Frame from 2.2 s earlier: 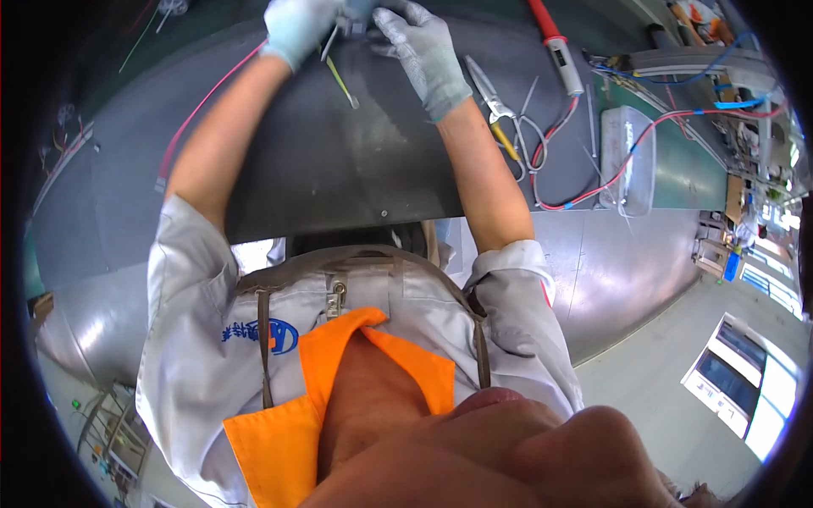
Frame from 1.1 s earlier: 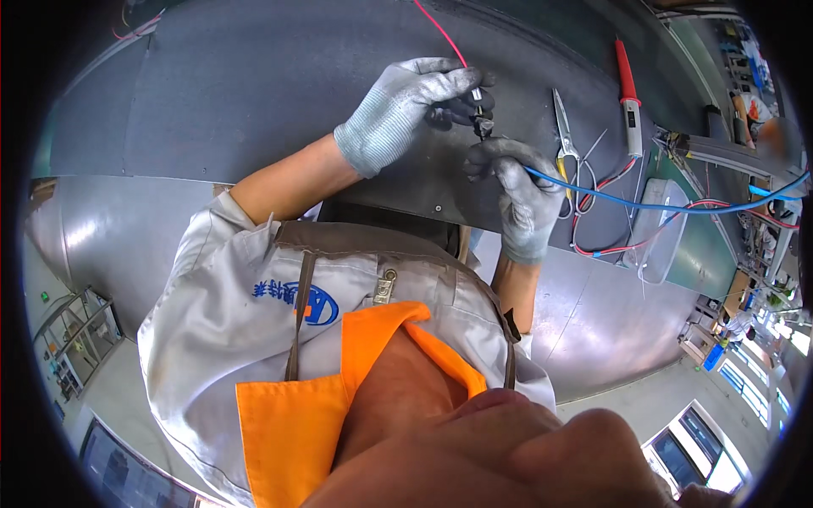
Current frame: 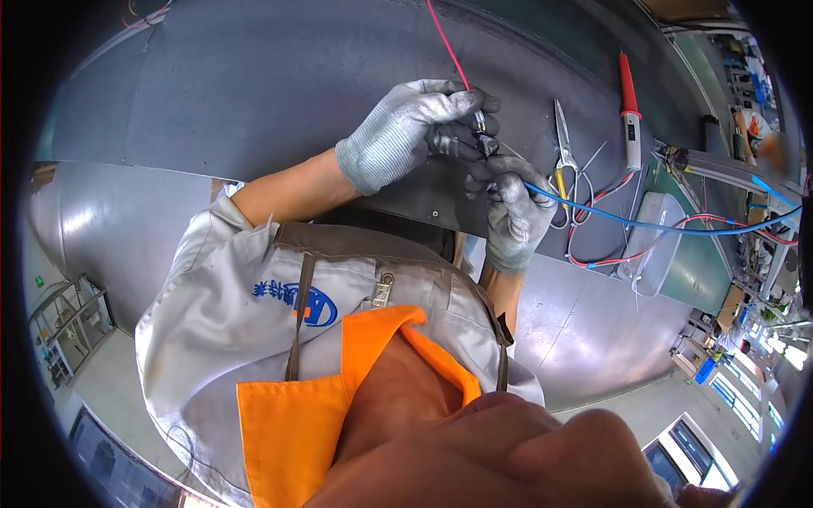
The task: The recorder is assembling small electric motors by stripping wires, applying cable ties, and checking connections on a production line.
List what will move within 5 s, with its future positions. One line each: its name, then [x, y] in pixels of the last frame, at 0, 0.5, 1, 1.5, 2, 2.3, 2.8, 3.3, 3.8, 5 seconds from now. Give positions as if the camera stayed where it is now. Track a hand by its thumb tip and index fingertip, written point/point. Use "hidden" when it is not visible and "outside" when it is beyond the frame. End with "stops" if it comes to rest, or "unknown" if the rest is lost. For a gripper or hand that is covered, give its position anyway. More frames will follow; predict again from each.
blue test lead with clip: [635, 224] [651, 182] [651, 164] [672, 138] [669, 185] [647, 245] hidden hidden hidden hidden
red and gray test probe: [630, 112] [630, 112] [614, 83] [509, 18] [649, 94] stops
left hand: [469, 94]/[488, 104] [460, 105]/[485, 112] [448, 71]/[466, 78] [458, 67]/[478, 77] [471, 60]/[487, 84] outside/[376, 2] [545, 250]/[591, 236] unknown
right hand: [506, 177]/[491, 162] [509, 148]/[504, 127] [618, 112]/[630, 101] [541, 47]/[545, 27] [552, 154]/[579, 104] [530, 162]/[528, 135] [419, 316]/[417, 309] [386, 251]/[376, 252] [405, 271]/[405, 266] [684, 242]/[686, 237]

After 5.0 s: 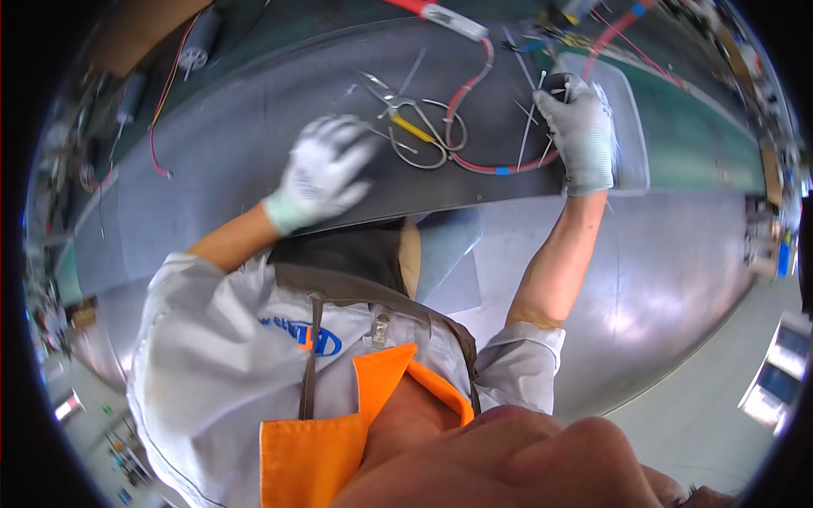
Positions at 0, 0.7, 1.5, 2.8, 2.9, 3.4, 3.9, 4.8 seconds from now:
plastic stool with red wrapped cushion: [367, 276] [367, 276] [404, 300] [413, 492] [417, 492] [423, 492] [431, 493] [381, 423]
thin white cable tie piece: hidden hidden hidden [355, 229] [355, 229] [355, 252] hidden hidden
left hand: [357, 183]/[374, 139] [239, 250]/[215, 255] [373, 377]/[371, 360] outside outside outside/[432, 505] outside [400, 466]/[398, 457]
right hand: [539, 93]/[554, 89] [457, 286]/[444, 278] [379, 291]/[373, 260] [342, 212]/[339, 210] [356, 222]/[347, 220] [361, 243]/[357, 243] [371, 255]/[367, 253] [325, 413]/[311, 408]

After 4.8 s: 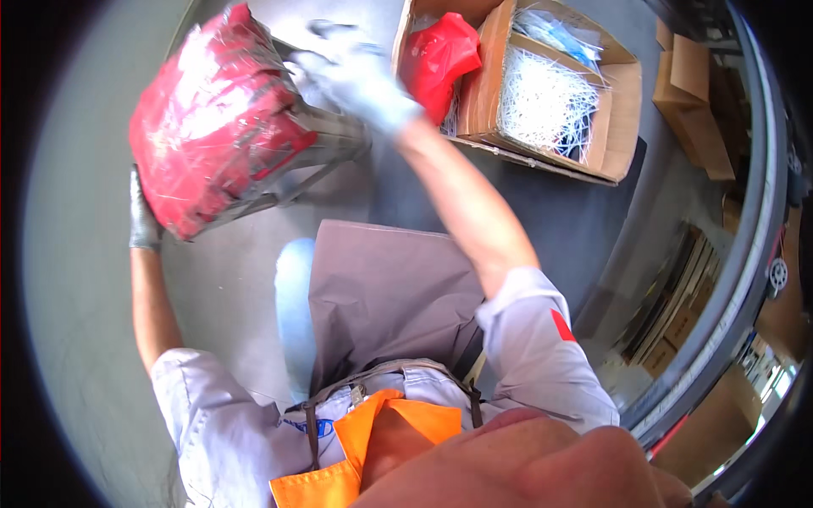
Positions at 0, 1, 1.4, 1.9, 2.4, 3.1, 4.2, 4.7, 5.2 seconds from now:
plastic stool with red wrapped cushion: [218, 121] [442, 276] [530, 282] [490, 257] hidden hidden hidden hidden hidden
smartphone: hidden hidden hidden hidden hidden hidden [564, 150] [564, 150] [590, 139]
left hand: [134, 168]/[152, 154] [302, 261]/[330, 250] [446, 219]/[409, 175] [493, 255]/[456, 180] [527, 144]/[512, 123] [558, 135]/[531, 94] [544, 135]/[560, 142] [549, 129]/[562, 130] [532, 122]/[561, 110]
right hand: [292, 63]/[315, 28] [552, 287]/[540, 270] [588, 354]/[608, 327] [695, 340]/[712, 326] [685, 355]/[701, 342] [696, 376]/[702, 367] [704, 374]/[708, 367] [702, 376]/[709, 369] [705, 373]/[713, 361]

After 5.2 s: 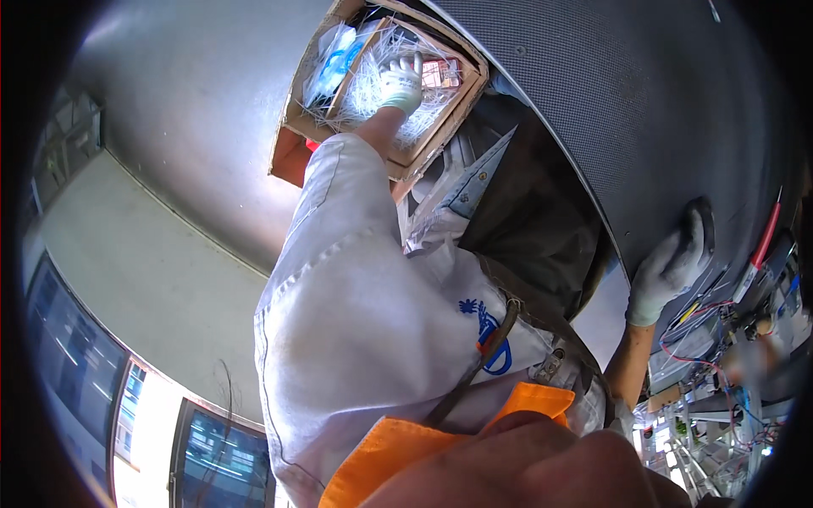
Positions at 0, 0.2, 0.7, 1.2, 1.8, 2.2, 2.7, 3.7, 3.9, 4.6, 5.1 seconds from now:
cardboard box of cable tie scraps: [379, 95] [379, 95] [379, 95] [382, 94] [392, 87] [394, 78] [382, 80] stops
smartphone: [440, 74] [432, 72] [449, 81] [457, 101] [457, 101] [457, 101] [457, 101] [441, 43] [440, 65] [440, 65] hidden
left hand: [417, 86]/[413, 52] [420, 101]/[404, 62] [432, 93]/[420, 62] [302, 147]/[289, 147] [349, 151]/[340, 143] [337, 138]/[330, 131] [409, 72]/[394, 45] [449, 61]/[435, 31] [440, 79]/[420, 48] [437, 126]/[448, 115] [511, 52]/[517, 52]
right hand: [682, 230]/[696, 205] [680, 228]/[694, 202] [677, 218]/[687, 192] [676, 165]/[683, 144] [694, 173]/[703, 153] [698, 199]/[708, 177] [683, 196]/[692, 172] [691, 227]/[703, 202] [686, 206]/[697, 183] [627, 276]/[639, 264] [602, 207]/[603, 199]

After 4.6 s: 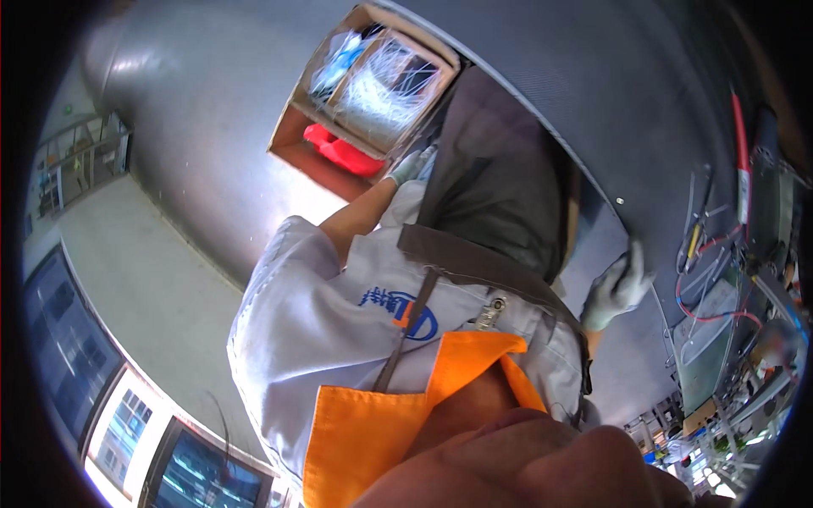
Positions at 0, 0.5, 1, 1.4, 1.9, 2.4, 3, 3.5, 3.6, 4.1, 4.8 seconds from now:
gray cylindrical motor with wires: hidden [767, 135] [767, 135] [767, 135] [752, 127] [635, 40] [591, 69] [590, 53] [574, 68] [577, 104] [587, 112]
long white cable tie: hidden [709, 220] [709, 220] [709, 220] [709, 220] [709, 220] [709, 220] [709, 220] [709, 220] [708, 220] [687, 156]
left hand: [439, 161]/[448, 150] [494, 78]/[502, 81] [433, 78]/[442, 78] [414, 93]/[420, 107] [649, 38]/[656, 41] outside/[631, 15] [553, 18]/[528, 31] [615, 19]/[568, 26] [615, 24]/[570, 30] [635, 84]/[587, 61] [644, 66]/[607, 72]
right hand: [626, 258]/[635, 240] [603, 228]/[604, 221] [551, 225]/[549, 225] [726, 271]/[739, 255] [737, 116]/[750, 126] [646, 83]/[668, 67] [637, 82]/[639, 51] [563, 131]/[552, 96] [673, 208]/[677, 189] [676, 228]/[674, 224] [603, 136]/[604, 112]

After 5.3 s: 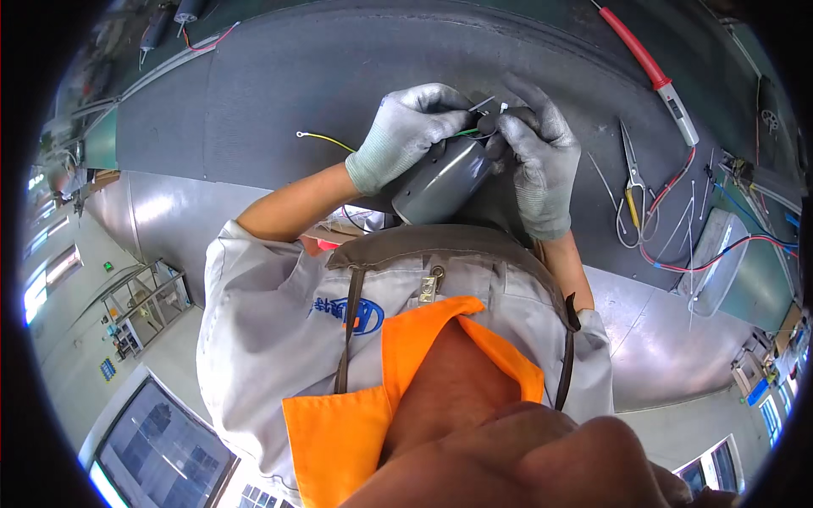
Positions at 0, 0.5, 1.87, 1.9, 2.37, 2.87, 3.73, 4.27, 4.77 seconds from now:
gray cylindrical motor with wires: [445, 178] [452, 183] [481, 188] [482, 190] [461, 191] [466, 191] [452, 192] stops
scissors with yellow-wrapped handle: [634, 184] [634, 184] [634, 184] [634, 184] [634, 184] [640, 181] [693, 247] [550, 197] [560, 203]
long white cable tie: [481, 104] [503, 109] [541, 133] [541, 131] [543, 126] [545, 121] [545, 121] [554, 117] [557, 97]
left hand: [467, 117]/[468, 114] [480, 121]/[483, 115] [494, 144]/[503, 119] [495, 147]/[504, 125] [467, 166]/[489, 150] [484, 180]/[498, 160] [520, 106]/[538, 110] [551, 100]/[571, 103] [569, 92]/[573, 98]
right hand: [506, 119]/[505, 85] [508, 123]/[494, 90] [570, 129]/[572, 132] [569, 123]/[571, 127] [564, 158]/[539, 153] [630, 180]/[644, 159] [674, 252]/[687, 224] [536, 234]/[564, 182] [543, 235]/[573, 194]

